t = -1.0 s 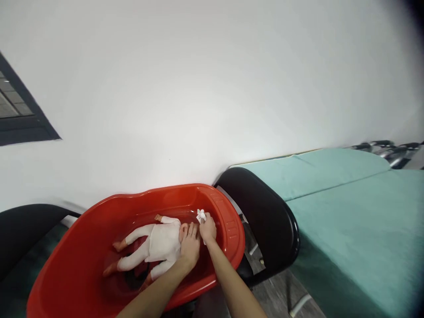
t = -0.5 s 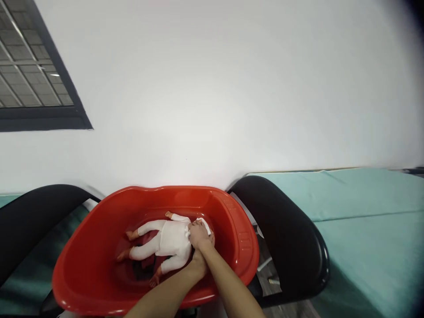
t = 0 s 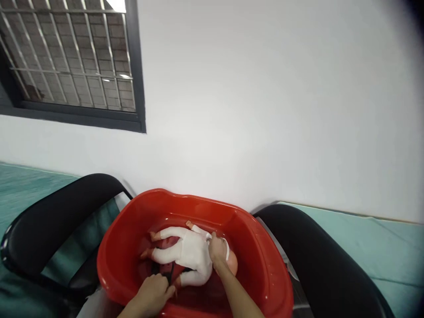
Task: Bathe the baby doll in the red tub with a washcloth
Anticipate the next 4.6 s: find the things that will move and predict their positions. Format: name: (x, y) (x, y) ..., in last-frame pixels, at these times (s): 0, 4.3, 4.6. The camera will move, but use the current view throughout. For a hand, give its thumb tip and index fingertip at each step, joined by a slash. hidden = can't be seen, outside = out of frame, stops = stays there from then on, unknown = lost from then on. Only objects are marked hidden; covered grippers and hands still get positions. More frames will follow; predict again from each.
white washcloth: (224, 246) (179, 268) (168, 272)
left hand: (174, 286)/(171, 294) (162, 283)/(164, 290) (162, 282)/(162, 289)
right hand: (213, 240)/(211, 238) (181, 276)/(178, 272) (171, 287)/(165, 283)

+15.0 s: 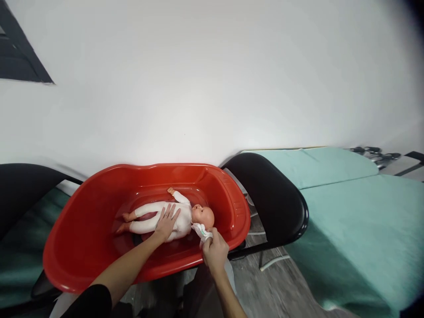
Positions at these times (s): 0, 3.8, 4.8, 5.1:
left hand: (174, 228)/(180, 211) (184, 235)/(184, 220) unknown

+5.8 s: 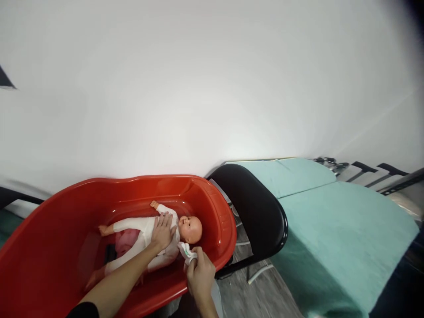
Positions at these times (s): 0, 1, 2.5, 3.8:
baby doll with white body: (159, 235) (159, 234) (161, 224) (153, 242)
white washcloth: (187, 254) (186, 252) (188, 241) (185, 250)
right hand: (197, 258)/(191, 254) (196, 259)/(190, 254) (196, 253)/(191, 247) (195, 252)/(193, 246)

